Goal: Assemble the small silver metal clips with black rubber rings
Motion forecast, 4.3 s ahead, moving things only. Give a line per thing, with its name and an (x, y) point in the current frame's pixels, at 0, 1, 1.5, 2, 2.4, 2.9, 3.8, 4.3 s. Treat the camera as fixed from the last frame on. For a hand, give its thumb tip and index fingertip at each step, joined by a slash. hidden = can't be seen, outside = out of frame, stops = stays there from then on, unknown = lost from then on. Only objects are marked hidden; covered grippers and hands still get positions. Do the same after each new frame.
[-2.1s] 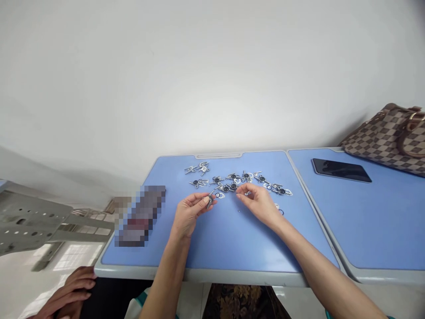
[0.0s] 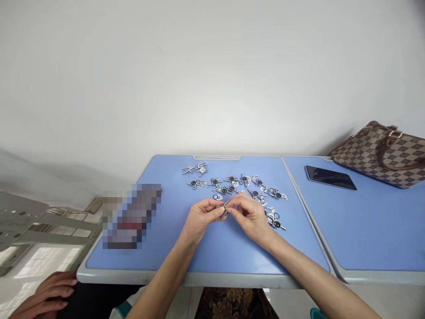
silver metal clip with black ring: (224, 211) (223, 210) (225, 207) (222, 209) (224, 210) (220, 202) (216, 197) (216, 200)
thin silver screwdriver: hidden (247, 217) (241, 213) (234, 209) (233, 208) (231, 208) stops
left hand: (226, 209)/(223, 206) (226, 206)/(224, 205) (225, 205)/(223, 203) (225, 205)/(223, 205) (226, 206)/(224, 206) (223, 204)/(220, 199) (216, 204)/(215, 197) (217, 206)/(218, 201)
right hand: (229, 207)/(226, 211) (243, 201)/(235, 194) (250, 203)/(242, 202) (245, 221)/(236, 221) (243, 218)/(235, 218) (238, 220)/(236, 215) (238, 215)/(236, 212) (237, 216)/(234, 219)

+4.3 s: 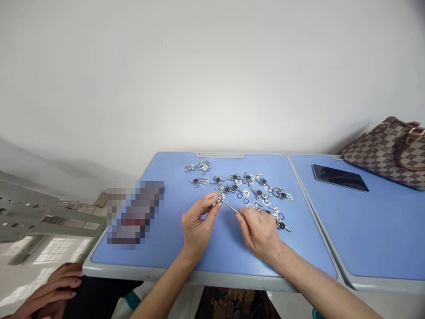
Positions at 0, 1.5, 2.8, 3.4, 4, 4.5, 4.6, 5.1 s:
left hand: (220, 206)/(221, 201) (222, 204)/(224, 196) (225, 205)/(225, 196) (224, 206)/(226, 195) (225, 206)/(226, 197) (226, 206)/(230, 197) (226, 205)/(230, 197) (223, 197)/(222, 192)
right hand: (241, 217)/(237, 218) (236, 215)/(234, 222) (238, 212)/(237, 215) (237, 207)/(233, 219) (240, 209)/(239, 218) (237, 206)/(238, 219) (237, 204)/(238, 216) (244, 206)/(240, 208)

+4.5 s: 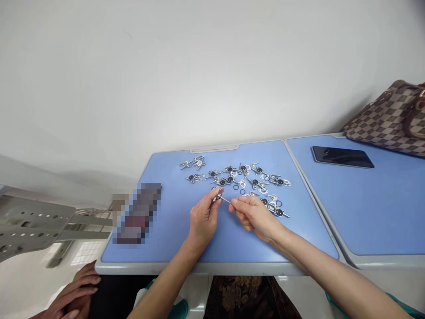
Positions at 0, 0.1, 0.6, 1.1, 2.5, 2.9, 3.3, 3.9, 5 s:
silver metal clip with black ring: (218, 197) (218, 196) (214, 192) (208, 191) (207, 191) (208, 192) (208, 192) (207, 192) (209, 197)
thin silver screwdriver: (228, 202) (229, 200) (231, 195) (229, 193) (226, 203) (219, 198) (218, 200) (223, 198) (223, 204)
left hand: (220, 200)/(223, 190) (220, 199)/(223, 190) (215, 191)/(216, 186) (206, 190)/(211, 187) (206, 194)/(207, 184) (206, 196)/(206, 185) (206, 195)/(206, 185) (207, 198)/(206, 187) (210, 201)/(211, 188)
right hand: (230, 198)/(232, 211) (229, 197)/(232, 208) (238, 198)/(234, 199) (232, 196)/(228, 196) (230, 206)/(222, 201) (234, 204)/(221, 200) (229, 211)/(218, 205) (234, 207)/(225, 198) (229, 201)/(226, 218)

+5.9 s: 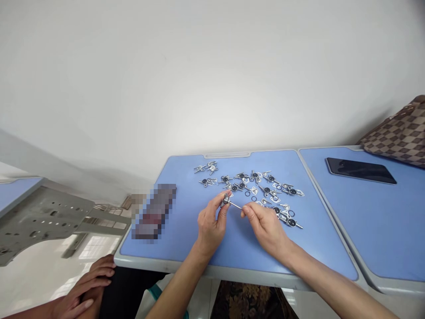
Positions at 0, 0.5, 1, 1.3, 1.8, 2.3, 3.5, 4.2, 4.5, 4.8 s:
silver metal clip with black ring: (226, 200) (228, 202) (229, 202) (230, 203) (232, 204) (232, 200) (231, 201) (234, 213) stops
thin silver screwdriver: (239, 207) (241, 206) (241, 207) (240, 208) (245, 211) (242, 204) (245, 206) (251, 208) (248, 209) (244, 207)
left hand: (226, 206)/(228, 195) (228, 207)/(231, 198) (229, 206)/(231, 197) (230, 207)/(231, 199) (231, 208)/(236, 199) (234, 205)/(235, 196) (235, 206)/(235, 195) (233, 211)/(237, 211) (234, 217)/(237, 210) (233, 216)/(236, 208)
right hand: (245, 208)/(243, 219) (247, 208)/(246, 218) (242, 207)/(244, 215) (246, 209)/(244, 216) (242, 204)/(246, 218) (244, 205)/(245, 211) (248, 211)/(247, 206) (254, 197)/(254, 201) (250, 200)/(250, 205) (246, 201)/(244, 204)

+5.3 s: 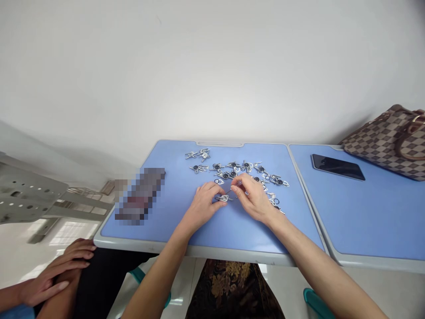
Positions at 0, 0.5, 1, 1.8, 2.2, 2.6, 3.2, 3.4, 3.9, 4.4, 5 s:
right hand: (235, 186)/(232, 188) (235, 188)/(234, 192) (230, 192)/(228, 195) (229, 192)/(216, 186) (230, 189)/(222, 186) (233, 191)/(224, 184) (226, 197)/(216, 193) (226, 199)/(213, 197) (214, 192)/(212, 193) (223, 187)/(213, 182) (230, 183)/(228, 185)

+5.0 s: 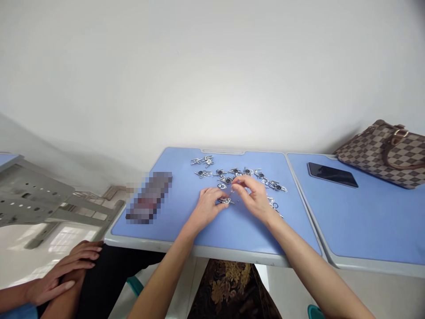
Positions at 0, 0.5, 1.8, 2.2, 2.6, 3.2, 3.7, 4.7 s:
silver metal clip with black ring: (225, 201) (225, 200) (225, 200) (220, 188) (195, 163) stops
thin silver screwdriver: (232, 192) (234, 193) hidden (246, 185) (247, 185) (259, 179) (258, 179) (256, 174)
silver metal clip with black ring: (201, 173) (201, 173) (201, 173) (201, 173) (201, 173) (201, 173) (199, 173) (237, 208)
left hand: (228, 203)/(229, 201) (227, 202)/(230, 200) (226, 201)/(228, 200) (216, 192)/(218, 188) (196, 165)/(197, 163) (188, 169)/(195, 165) (203, 179)/(203, 174) (233, 213)/(240, 207)
right hand: (234, 185)/(231, 187) (235, 186)/(232, 189) (228, 186)/(233, 193) (253, 176)/(252, 179) (256, 173)/(254, 178) (271, 164)/(269, 170) (270, 164)/(269, 170) (260, 169)/(260, 171)

